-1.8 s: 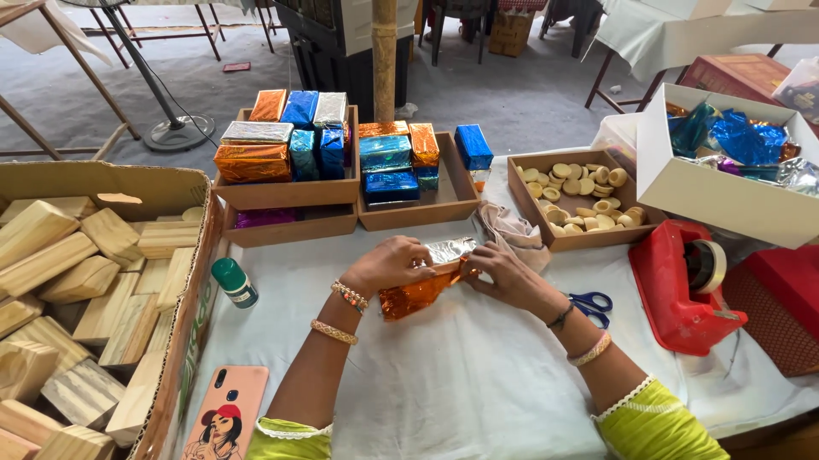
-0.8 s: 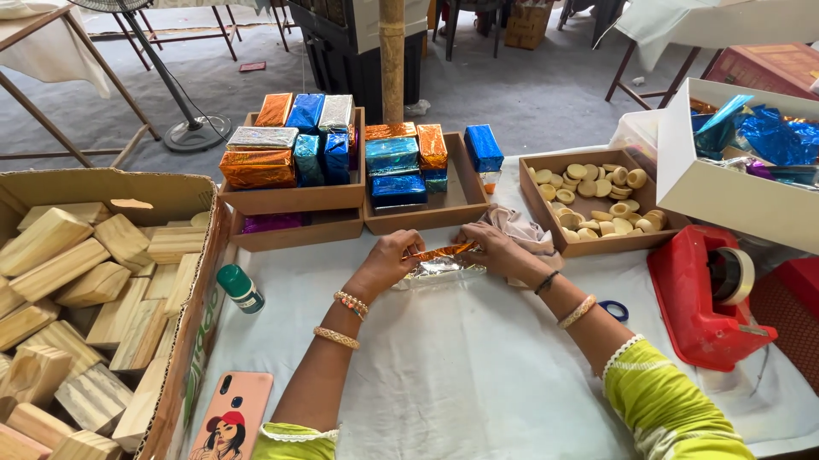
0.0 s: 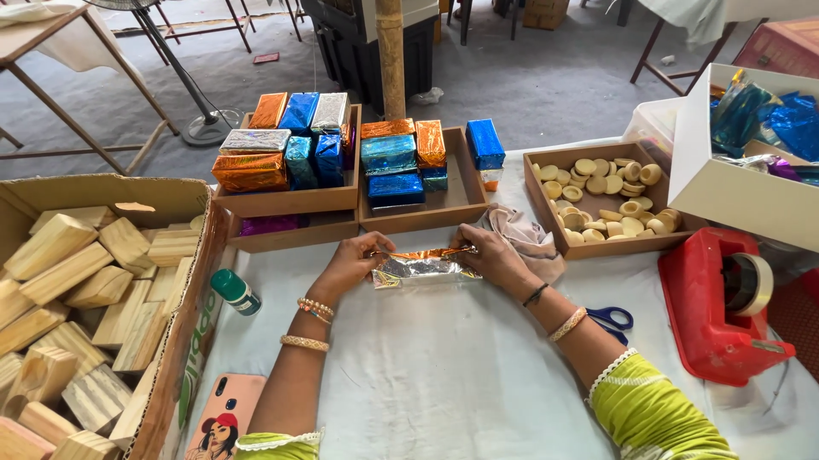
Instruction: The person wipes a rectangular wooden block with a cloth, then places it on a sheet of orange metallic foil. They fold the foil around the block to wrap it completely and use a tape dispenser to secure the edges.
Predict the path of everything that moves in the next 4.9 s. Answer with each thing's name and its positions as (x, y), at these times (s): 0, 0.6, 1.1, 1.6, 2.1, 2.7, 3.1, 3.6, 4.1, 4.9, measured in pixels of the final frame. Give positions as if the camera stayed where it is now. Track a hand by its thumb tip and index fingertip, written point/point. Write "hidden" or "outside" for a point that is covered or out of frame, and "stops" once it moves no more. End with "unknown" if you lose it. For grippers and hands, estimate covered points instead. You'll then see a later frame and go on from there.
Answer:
left hand: (388, 262)/(392, 255) (382, 253)/(384, 255) (412, 273)/(417, 262) (412, 277)/(422, 270) (410, 276)/(422, 268) (409, 277)/(420, 267) (407, 278)/(427, 267) (409, 280)/(427, 269) (409, 268)/(419, 254) (418, 259)/(413, 255)
right hand: (457, 258)/(459, 246) (457, 246)/(457, 244) (439, 258)/(432, 245) (432, 257)/(433, 251) (430, 259)/(432, 252) (430, 259)/(427, 247) (426, 258)/(428, 249) (429, 252)/(430, 246) (427, 258)/(435, 249) (428, 265)/(437, 258)

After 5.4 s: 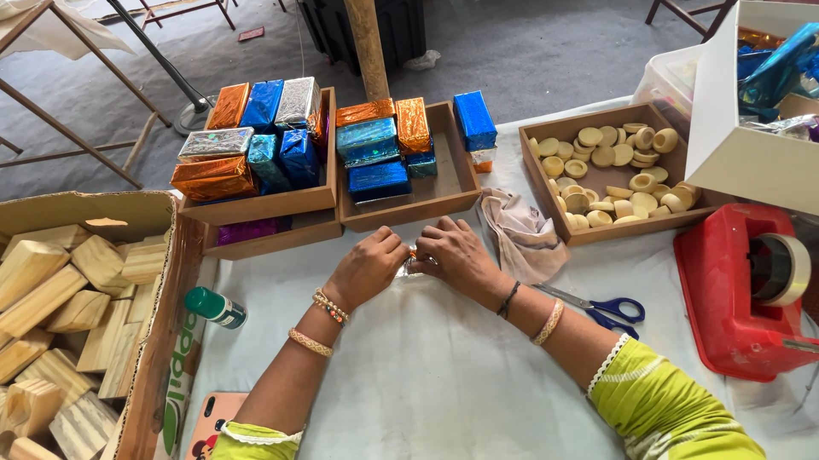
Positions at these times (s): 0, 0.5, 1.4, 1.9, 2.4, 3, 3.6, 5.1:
left hand: (400, 258)/(402, 257) (407, 252)/(400, 252) (404, 258)/(406, 255) (403, 253)/(403, 246) (410, 289)/(408, 271) (414, 290)/(410, 268) (416, 289)/(417, 268) (413, 291)/(417, 266)
right hand: (410, 270)/(426, 257) (412, 268)/(423, 257) (413, 268)/(422, 253) (411, 267)/(418, 256) (416, 260)/(411, 254) (419, 255)/(410, 246) (421, 257)/(413, 246) (416, 257)/(417, 248)

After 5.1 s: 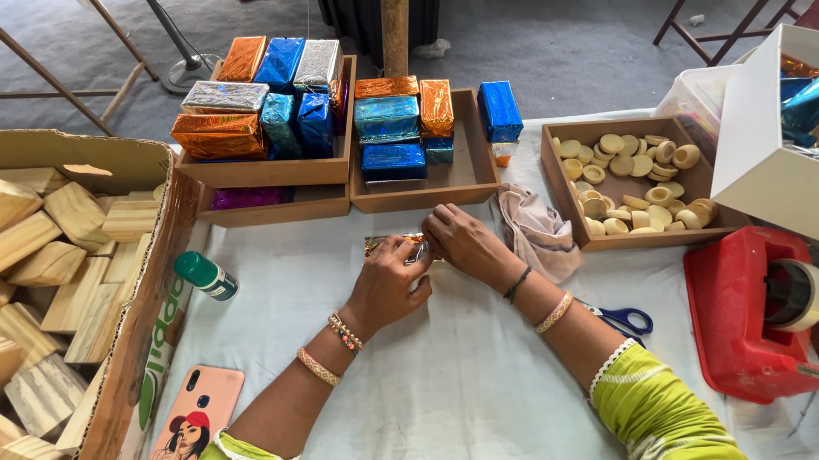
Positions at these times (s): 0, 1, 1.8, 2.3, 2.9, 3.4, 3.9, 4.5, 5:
orange and silver metallic foil sheet: (412, 247) (410, 246) (408, 246) (413, 246) (424, 255) (427, 257) (426, 256) (427, 258) (414, 252)
left hand: (424, 279)/(431, 255) (424, 279)/(431, 257) (424, 279)/(429, 262) (421, 278)/(429, 256) (409, 250)/(414, 240) (416, 247)/(419, 240) (416, 246)/(417, 240) (417, 248)/(415, 245) (414, 232)/(404, 228)
right hand: (430, 245)/(432, 237) (426, 244)/(422, 236) (430, 250)/(422, 238) (430, 230)/(430, 218) (429, 256)/(437, 241) stops

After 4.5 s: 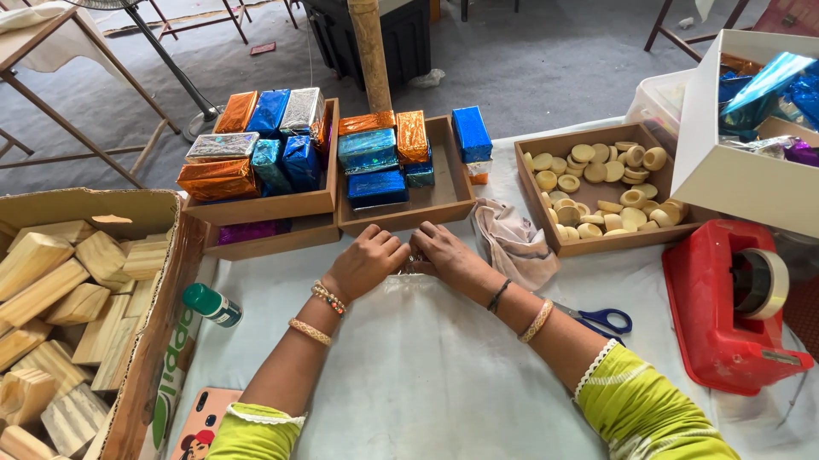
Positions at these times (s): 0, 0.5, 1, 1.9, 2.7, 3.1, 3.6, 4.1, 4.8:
left hand: (400, 259)/(397, 256) (397, 244)/(388, 241) (395, 249)/(382, 251) (404, 243)/(399, 244) (405, 242)/(399, 243) (409, 243)/(399, 244) (378, 259)/(372, 254) (373, 269)/(375, 263) (374, 258)/(371, 251)
right hand: (409, 269)/(417, 251) (407, 268)/(416, 250) (437, 245)/(442, 238) (410, 263)/(414, 253) (415, 261)/(417, 256) (437, 243)/(441, 223) (448, 235)/(456, 227) (447, 237)/(441, 233) (448, 231)/(448, 227)

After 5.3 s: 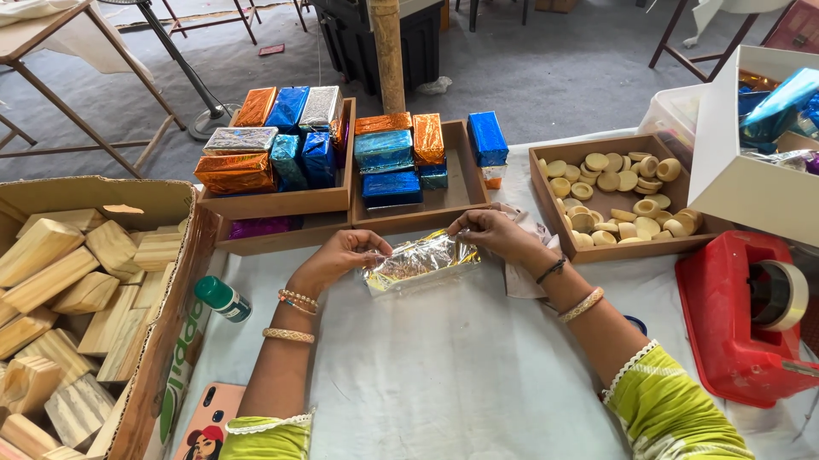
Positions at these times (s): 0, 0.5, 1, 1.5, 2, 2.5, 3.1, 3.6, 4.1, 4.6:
left hand: (382, 257)/(388, 253) (379, 263)/(382, 258) (383, 259)/(376, 268) (379, 260)/(371, 273) (376, 260)/(372, 271) (369, 260)/(361, 272) (413, 258)/(411, 245) (403, 248)/(408, 243) (416, 264)/(407, 257) (421, 274)/(413, 262)
right hand: (459, 234)/(451, 234) (458, 240)/(454, 235) (457, 237)/(470, 238) (460, 237)/(466, 237) (451, 240)/(459, 234) (447, 251)/(447, 252) (443, 253)/(445, 250) (445, 254)/(444, 250) (445, 253)/(440, 246) (479, 239)/(470, 224)

